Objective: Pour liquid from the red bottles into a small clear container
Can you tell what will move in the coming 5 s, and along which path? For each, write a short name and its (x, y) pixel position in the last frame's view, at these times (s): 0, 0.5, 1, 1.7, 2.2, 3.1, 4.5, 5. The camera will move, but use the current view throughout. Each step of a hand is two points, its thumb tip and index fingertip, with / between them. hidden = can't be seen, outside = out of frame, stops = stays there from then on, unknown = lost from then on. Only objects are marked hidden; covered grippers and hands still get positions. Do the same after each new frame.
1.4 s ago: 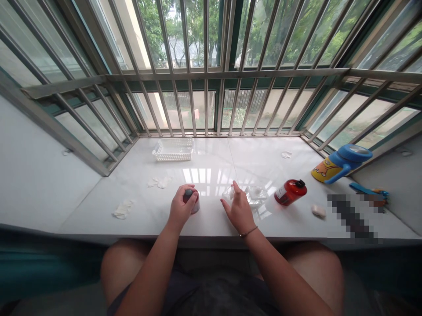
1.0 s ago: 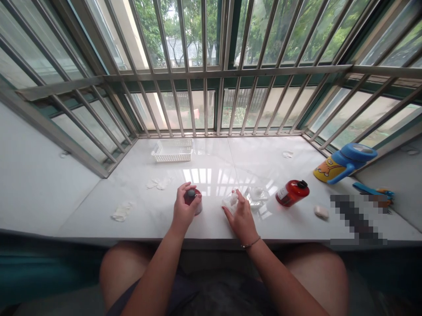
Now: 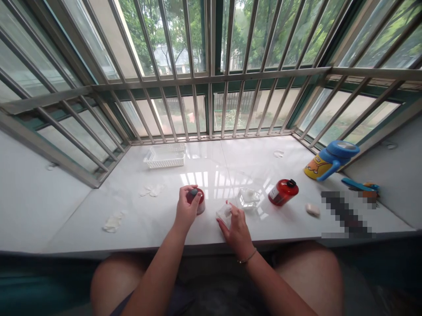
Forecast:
black bottle cap: (193, 193) (193, 193) (193, 193) (186, 190) (162, 207) (168, 214) stops
small clear square container: (225, 213) (225, 214) (225, 214) (225, 213) (224, 214) (224, 220) (221, 221) (221, 223)
left hand: (199, 193)/(194, 190) (196, 194)/(194, 189) (197, 194)/(196, 189) (187, 191)/(188, 185) (167, 209)/(164, 207) (221, 223)/(225, 214) (227, 222)/(221, 219) (229, 230)/(222, 214)
right hand: (221, 219)/(227, 204) (221, 219)/(227, 204) (221, 219)/(227, 204) (220, 219)/(227, 204) (221, 220)/(227, 204) (219, 227)/(227, 207) (219, 228)/(225, 209) (216, 231)/(224, 210)

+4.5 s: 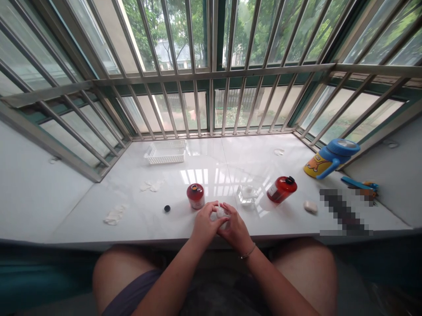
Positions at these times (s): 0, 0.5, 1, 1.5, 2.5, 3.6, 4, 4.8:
red bottle: (196, 196) (196, 196) (196, 196) (196, 196) (196, 196) (196, 196) (191, 204) (223, 257)
white pump top with tube: (217, 212) (216, 214) (216, 213) (215, 214) (197, 211) (156, 186) stops
left hand: (225, 217)/(220, 214) (227, 225)/(220, 209) (226, 225)/(217, 206) (223, 218)/(222, 212) (194, 211)/(197, 198) (192, 196)/(182, 176) (201, 207)/(191, 193) (203, 279)/(227, 224)
right hand: (217, 223)/(223, 204) (214, 226)/(222, 205) (214, 225)/(222, 206) (216, 224)/(222, 205) (214, 226)/(222, 206) (214, 223)/(223, 203) (213, 219)/(227, 198) (221, 296)/(212, 240)

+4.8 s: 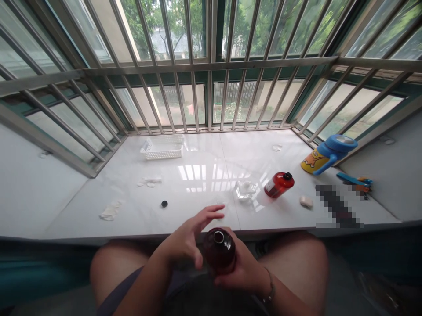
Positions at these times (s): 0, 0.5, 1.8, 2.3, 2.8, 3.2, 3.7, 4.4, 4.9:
red bottle: (220, 251) (252, 229) (239, 217) (239, 214) (240, 212) (240, 211) (241, 210) stops
small clear square container: (219, 206) (219, 206) (211, 221) (212, 222) stops
left hand: (200, 274)/(224, 218) (226, 215)/(216, 195) (217, 235)/(211, 209) stops
right hand: (218, 289)/(210, 234) (241, 235)/(253, 216) (241, 219)/(236, 205) (245, 215)/(234, 202) (245, 213)/(232, 199) (245, 212)/(232, 200) stops

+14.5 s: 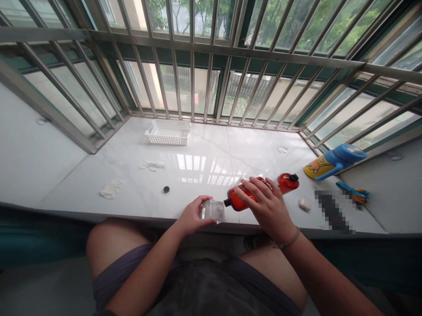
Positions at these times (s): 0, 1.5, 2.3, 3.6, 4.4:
red bottle: (249, 195) (246, 193) (246, 192) (243, 192) (244, 210)
right hand: (250, 197)/(235, 189) (246, 196)/(232, 190) (245, 197)/(230, 192) (243, 197)/(224, 194) (237, 215)/(249, 197)

